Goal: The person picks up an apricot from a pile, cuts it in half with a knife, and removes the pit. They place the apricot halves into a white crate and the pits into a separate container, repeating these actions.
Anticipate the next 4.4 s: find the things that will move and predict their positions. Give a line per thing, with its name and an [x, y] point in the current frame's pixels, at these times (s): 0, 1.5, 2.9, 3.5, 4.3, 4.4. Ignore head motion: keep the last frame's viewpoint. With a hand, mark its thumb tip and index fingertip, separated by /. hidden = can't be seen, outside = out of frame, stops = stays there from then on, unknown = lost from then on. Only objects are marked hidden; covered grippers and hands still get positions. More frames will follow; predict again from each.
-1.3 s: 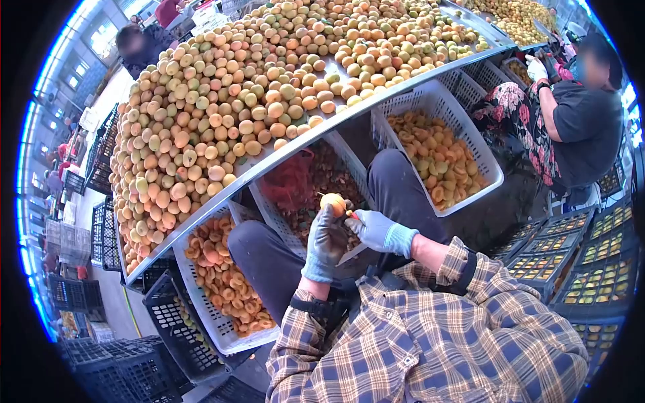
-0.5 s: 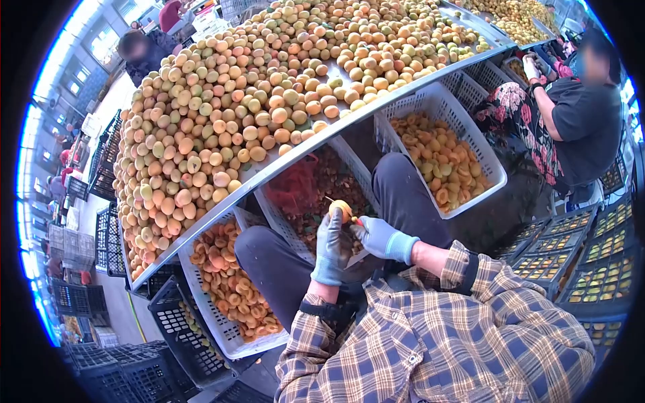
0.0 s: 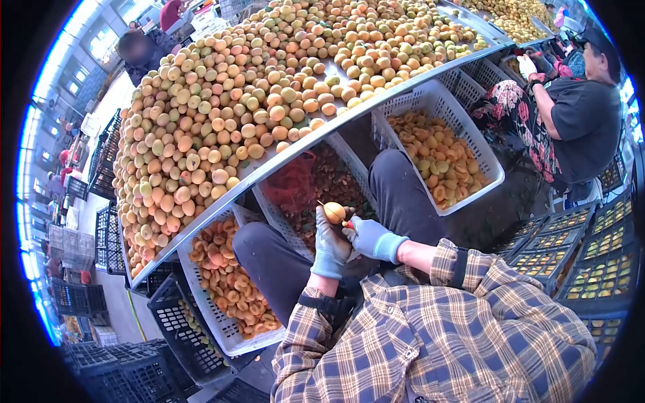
red-handled curved knife: [344, 223] [330, 220] [378, 187] [386, 158] [352, 179] [352, 185]
orange apricot: [334, 213] [342, 222] [356, 236] [353, 235] [339, 228] [332, 226]
left hand: [315, 209]/[346, 209] [334, 216]/[347, 212] [335, 218]/[357, 211] [333, 217]/[361, 222] [318, 216]/[338, 207] [310, 218]/[327, 208]
right hand: [343, 230]/[352, 226] [342, 232]/[337, 208] [347, 190]/[344, 194] [367, 161]/[363, 177] [354, 195]/[354, 178] [354, 205]/[354, 186]

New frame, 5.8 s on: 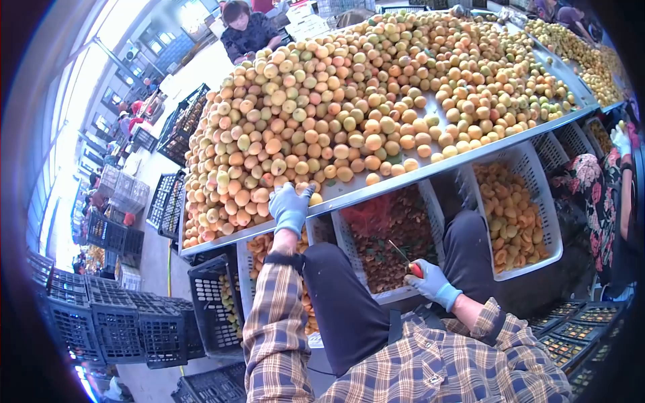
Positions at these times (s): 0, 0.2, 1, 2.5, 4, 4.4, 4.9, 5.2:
red-handled curved knife: [407, 261] [411, 257] [429, 263] [412, 279] [413, 268] [410, 272] [422, 256] [414, 254]
pale orange apricot: [301, 187] [301, 183] [402, 264] [396, 260] [405, 259] [404, 262] [406, 262] [413, 268]
left hand: [312, 189]/[291, 190] [310, 187]/[293, 179] [409, 279]/[403, 253] [384, 259]/[402, 252] [398, 254]/[410, 256] [390, 256]/[411, 261] [390, 252]/[412, 255] [409, 269]/[427, 267]
right hand: [406, 278]/[411, 268] [409, 272]/[414, 266] [430, 277]/[430, 277] [409, 287]/[413, 287] [409, 273]/[411, 275] [408, 278]/[413, 279] [414, 280]/[426, 256] [412, 282]/[415, 259]

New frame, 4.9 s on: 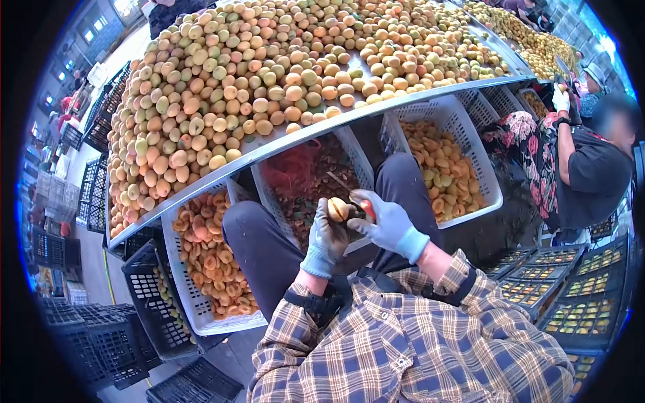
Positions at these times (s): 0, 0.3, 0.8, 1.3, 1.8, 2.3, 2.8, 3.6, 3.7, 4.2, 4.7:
red-handled curved knife: [355, 195] [346, 198] [361, 201] [402, 164] [408, 172] [398, 160] [358, 197] [345, 188] [343, 190] [340, 193] [354, 209]
pale orange apricot: [338, 210] [347, 212] [337, 221] [358, 235] [359, 236] [360, 239] [337, 221] hidden hidden hidden hidden
yellow-orange apricot: [264, 127] [264, 127] [264, 127] [264, 127] [264, 127] [264, 127] [264, 127] [264, 127] [264, 127] [265, 122] [328, 198]
left hand: [319, 199]/[343, 200] [343, 209]/[363, 207] [323, 207]/[340, 194] [347, 215]/[370, 220] [353, 219]/[375, 227] [352, 218]/[371, 232] [322, 203]/[343, 201] [216, 209]/[200, 190] [241, 162]/[234, 149] [268, 130]/[263, 120] [331, 206]/[325, 184]
right hand: [350, 223]/[359, 197] [347, 228]/[348, 203] [352, 209]/[347, 195] [375, 172]/[364, 177] [380, 179]/[371, 187] [386, 163]/[377, 178] [345, 204]/[345, 191] [350, 203]/[350, 190] [348, 204]/[348, 194] [343, 205]/[341, 201] [359, 218]/[362, 223]

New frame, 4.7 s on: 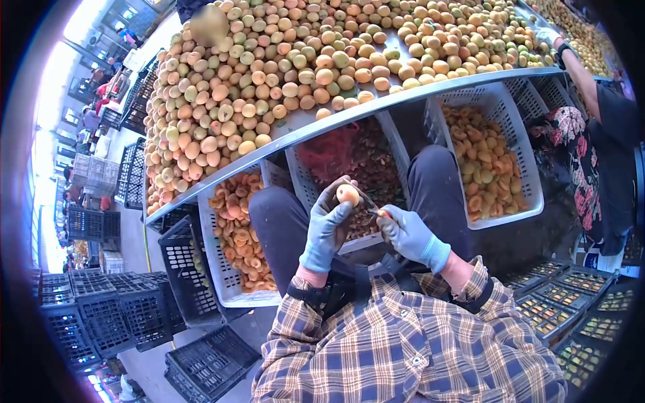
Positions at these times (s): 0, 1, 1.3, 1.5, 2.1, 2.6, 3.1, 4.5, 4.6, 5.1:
red-handled curved knife: [375, 209] [373, 215] [370, 212] [370, 206] [377, 206] [374, 213] [372, 216] [363, 200] [385, 189] [370, 216]
yellow-orange apricot: [348, 194] [355, 202] [357, 201] [358, 202] [363, 197] [361, 200] [357, 201] [366, 210] [373, 208] [358, 215]
left hand: [348, 205]/[346, 178] [358, 209]/[354, 192] [351, 201]/[358, 195] [348, 200]/[359, 195] [359, 197]/[369, 191] [353, 195]/[365, 193] [344, 192]/[362, 197] [358, 205]/[374, 209] [362, 206]/[372, 204] [339, 198]/[363, 187]
right hand: [378, 219]/[383, 223] [373, 227]/[380, 228] [371, 226]/[376, 228] [370, 219]/[373, 219] [375, 217]/[378, 217] [374, 223]/[380, 221] [371, 225]/[376, 223] [362, 215]/[367, 205] [374, 193]/[379, 196] [359, 221]/[359, 207]

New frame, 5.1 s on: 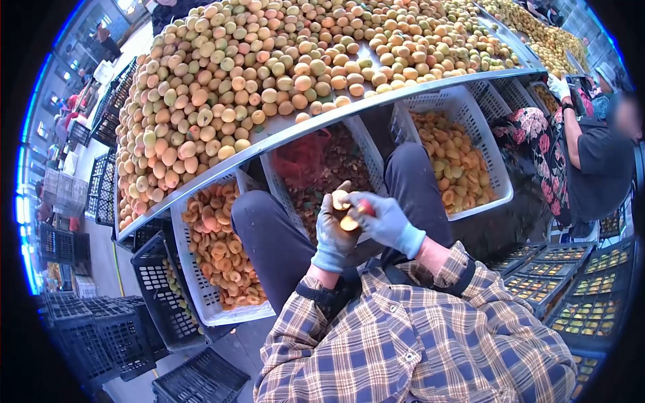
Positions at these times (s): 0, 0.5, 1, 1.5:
red-handled curved knife: [361, 206] [410, 168] [407, 152] [388, 170]
yellow-orange apricot: [345, 210] [370, 223] [364, 221] [364, 226]
left hand: [326, 194]/[348, 183] [353, 201]/[375, 202] [341, 205]/[358, 200] [345, 202]/[363, 197]
right hand: [352, 211]/[348, 199] [383, 169]/[374, 179] [383, 151]/[377, 162] [361, 173]/[359, 178]

